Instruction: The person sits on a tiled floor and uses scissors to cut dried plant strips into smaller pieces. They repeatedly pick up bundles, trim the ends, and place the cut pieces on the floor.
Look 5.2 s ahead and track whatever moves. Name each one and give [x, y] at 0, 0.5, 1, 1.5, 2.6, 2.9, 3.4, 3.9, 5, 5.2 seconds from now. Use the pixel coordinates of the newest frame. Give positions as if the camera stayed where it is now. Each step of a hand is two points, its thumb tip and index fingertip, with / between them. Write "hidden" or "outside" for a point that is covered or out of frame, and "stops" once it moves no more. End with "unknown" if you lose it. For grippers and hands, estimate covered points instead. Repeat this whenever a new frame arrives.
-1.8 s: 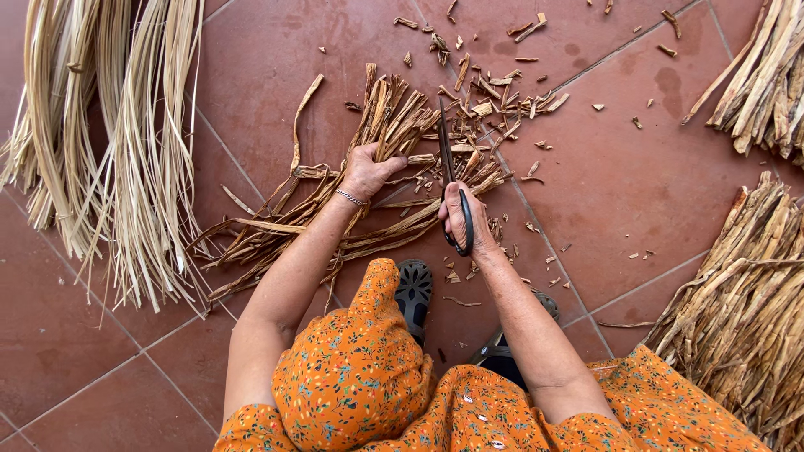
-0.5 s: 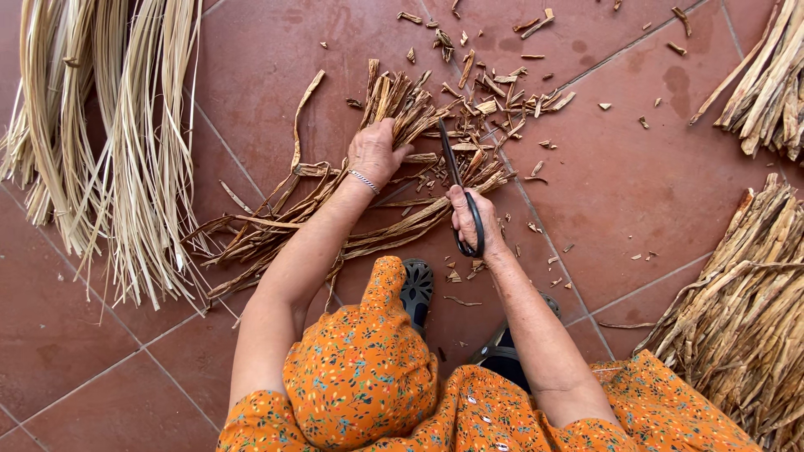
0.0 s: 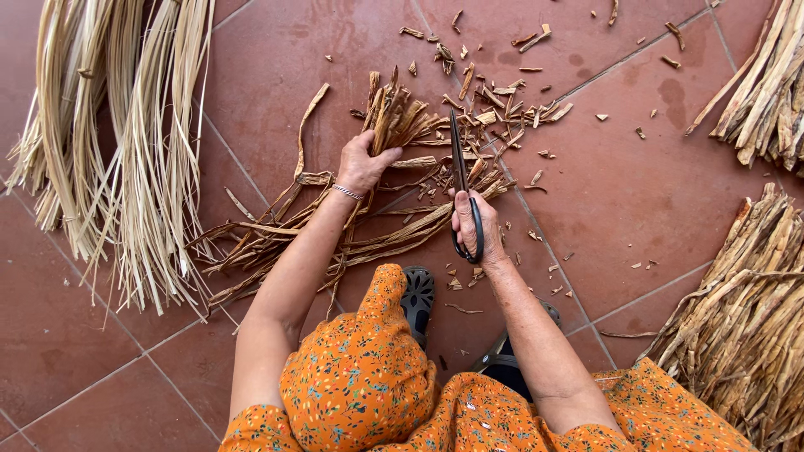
black-handled scissors: [462, 188] [440, 185] [440, 178] [441, 181] [451, 175] [439, 177] [430, 190] [445, 174] [437, 185] [434, 185]
left hand: [399, 151]/[388, 137] [386, 150]/[390, 144] [398, 163]/[396, 156] [396, 158]/[399, 155] [395, 162]/[395, 160] [386, 154]/[385, 147] [389, 154]/[391, 154] [388, 155]/[390, 156] [392, 147]/[388, 142] [392, 152]/[388, 146]
right hand: [460, 193]/[449, 198] [440, 198]/[434, 182] [443, 189]/[428, 187] [442, 189]/[432, 197] [463, 177]/[436, 180] [445, 194]/[431, 175] [428, 197]/[430, 176] [449, 179]/[431, 181] [441, 192]/[430, 187] [435, 193]/[426, 190]

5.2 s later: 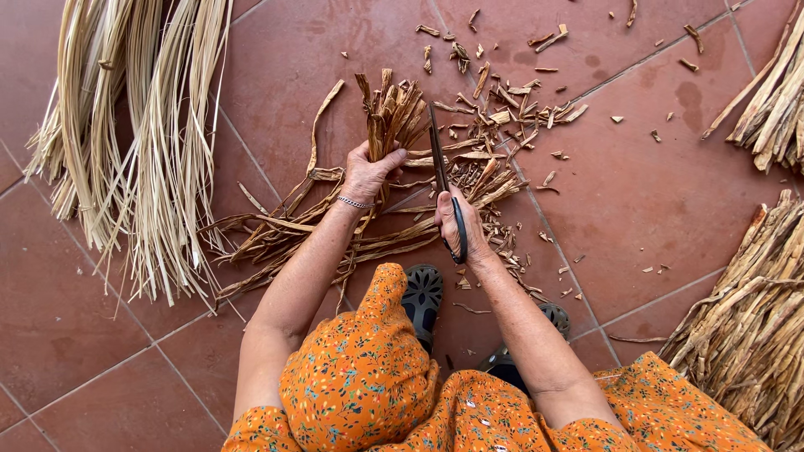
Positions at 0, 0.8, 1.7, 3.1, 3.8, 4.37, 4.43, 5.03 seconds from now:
black-handled scissors: [443, 186] [445, 183] [499, 175] [447, 175] [478, 150] [451, 158] [447, 158] [389, 193]
bundle of dried brown plant strips: [364, 183] [370, 189] [373, 177] [370, 185] [384, 201] [385, 192] [375, 191] [249, 180]
left hand: [401, 152]/[397, 146] [410, 162]/[406, 157] [417, 159]/[402, 156] [402, 155]/[398, 146] [422, 193]/[429, 189] [409, 164]/[412, 157] [399, 158]/[400, 155] [247, 150]/[257, 149]
right hand: [444, 194]/[435, 191] [454, 185]/[431, 191] [505, 174]/[476, 180] [455, 179]/[433, 186] [438, 179]/[458, 147] [420, 187]/[434, 160] [420, 184]/[434, 160] [403, 220]/[391, 189]

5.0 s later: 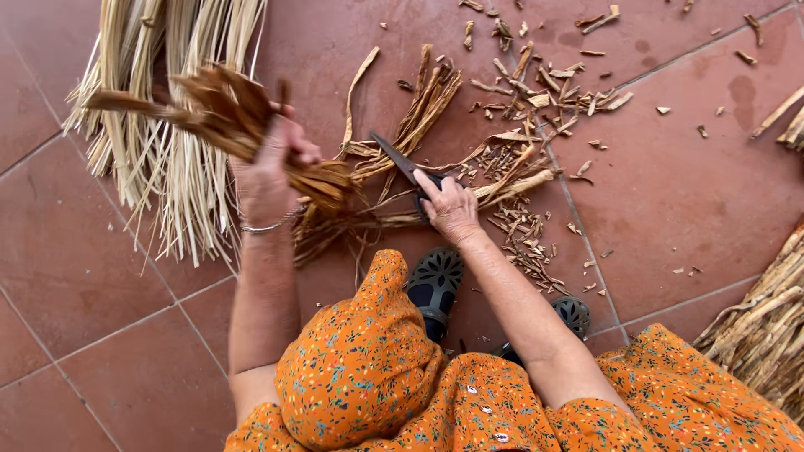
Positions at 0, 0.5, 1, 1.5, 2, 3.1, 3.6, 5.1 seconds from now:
black-handled scissors: [416, 177] [418, 177] [415, 198] [595, 150] [624, 144] stops
bundle of dried brown plant strips: [276, 153] [92, 231] [279, 155] [306, 150] [352, 186] [375, 193] [365, 199] [419, 190]
left hand: [276, 122]/[286, 122] [37, 124]/[33, 130] [326, 84]/[318, 86] [365, 98]/[362, 90] [408, 142]/[399, 130] [427, 187]/[435, 160] [435, 196]/[434, 168] [493, 194]/[490, 177]
right hand: [426, 205]/[417, 173] [435, 202]/[421, 173] [426, 214]/[428, 184] [579, 168]/[605, 148] [551, 151]/[563, 138] [435, 172]/[439, 172] [455, 150]/[435, 132] [552, 168]/[547, 154]

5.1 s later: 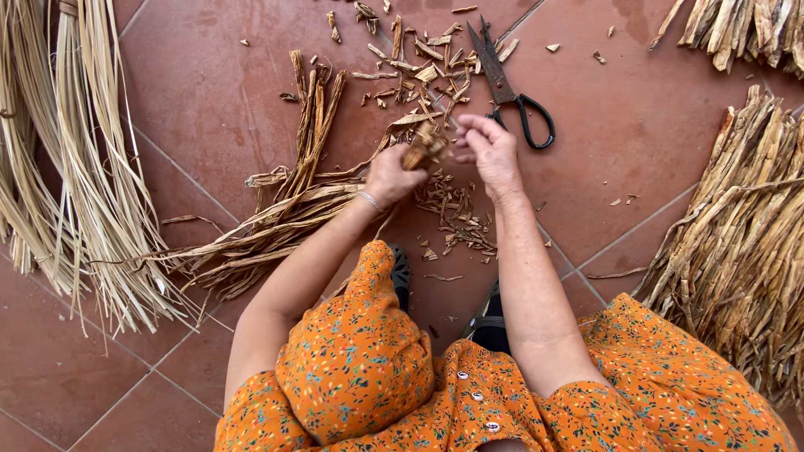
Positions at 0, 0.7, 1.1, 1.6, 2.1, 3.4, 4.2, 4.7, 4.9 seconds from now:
bundle of dried brown plant strips: [352, 195] [332, 171] [322, 163] [318, 166] [365, 162] outside [395, 18] [473, 38] [459, 44]
left hand: [423, 177]/[416, 161] [356, 127]/[352, 106] [337, 124]/[339, 104] [338, 115]/[334, 87] [327, 134]/[353, 130] outside outside [438, 100]/outside [448, 99]/outside
right hand: [469, 135]/[460, 123] [338, 198]/[333, 145] [342, 147]/[333, 123] [366, 173]/[371, 96] [357, 136]/[352, 134] outside [462, 26]/[467, 1] [463, 39]/[465, 29] [435, 52]/[434, 34]

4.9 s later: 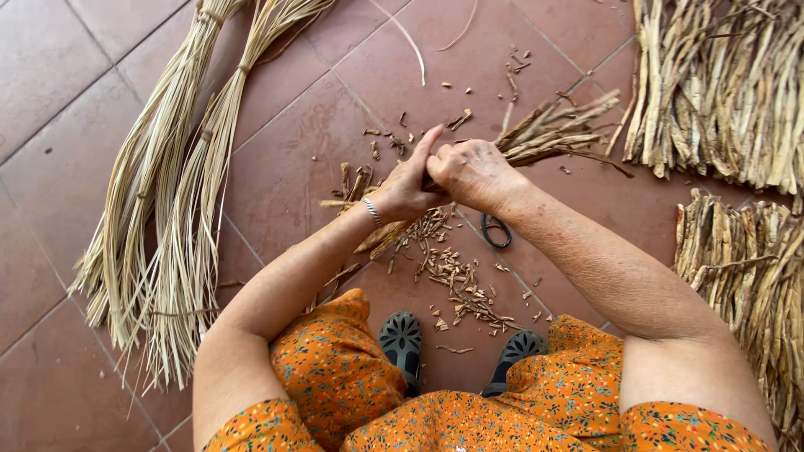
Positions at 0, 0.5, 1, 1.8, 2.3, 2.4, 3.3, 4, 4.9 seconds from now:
black-handled scissors: [490, 211] [490, 211] [479, 190] [518, 205] [515, 198] [515, 199] [533, 183] [569, 168] [486, 233]
bundle of dried brown plant strips: [459, 169] [387, 161] [370, 163] [377, 165] [388, 170] [387, 170] [393, 186] [395, 185] [385, 165]
left hand: [454, 202]/[441, 121] [405, 163]/[406, 162] [372, 133]/[398, 156] [376, 146]/[380, 171] [384, 156]/[393, 179] [383, 158]/[392, 182] [394, 185]/[385, 206] [401, 202]/[406, 194] [395, 169]/[402, 179]
right hand: [445, 176]/[443, 166] [556, 111]/[563, 80] [483, 229]/[491, 207] [552, 226]/[499, 198] [529, 219]/[498, 190] [526, 219]/[498, 190] [532, 197]/[522, 170] [571, 189]/[542, 164] [526, 233]/[463, 234]

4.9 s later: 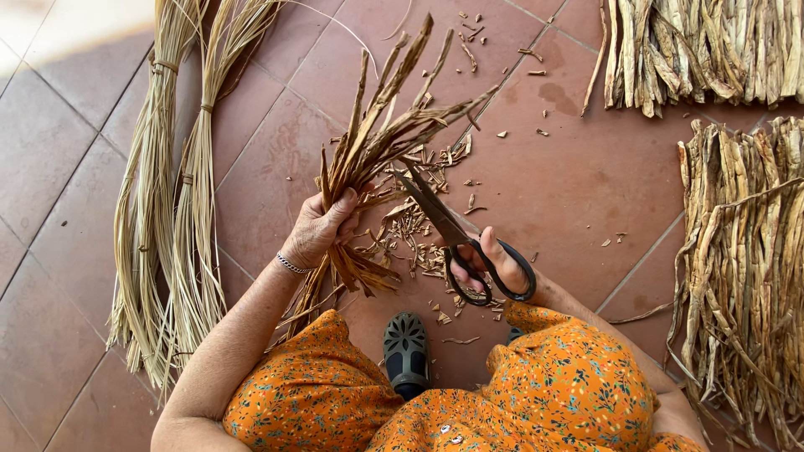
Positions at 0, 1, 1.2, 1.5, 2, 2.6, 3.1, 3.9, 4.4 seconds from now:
black-handled scissors: [456, 236] [523, 210] [496, 247] [479, 226] [533, 194] [482, 234] [513, 230] [555, 187] [555, 187]
bundle of dried brown plant strips: [342, 191] [319, 190] [309, 191] [318, 192] [310, 201] [273, 171] [338, 174] [494, 123] [617, 4]
left hand: [351, 193]/[365, 199] [323, 181]/[346, 188] [310, 175]/[337, 182] [317, 178]/[344, 187] [333, 201]/[336, 180] [284, 156]/[297, 171] [362, 173]/[371, 178] [510, 66]/[501, 85] [488, 150]/[480, 105]
right hand: [492, 230]/[436, 241] [543, 231]/[505, 200] [523, 256]/[477, 243] [502, 227]/[457, 229] [513, 202]/[530, 185] [475, 251]/[473, 225] [466, 257]/[475, 209] [506, 262]/[495, 246] [582, 83]/[631, 29]

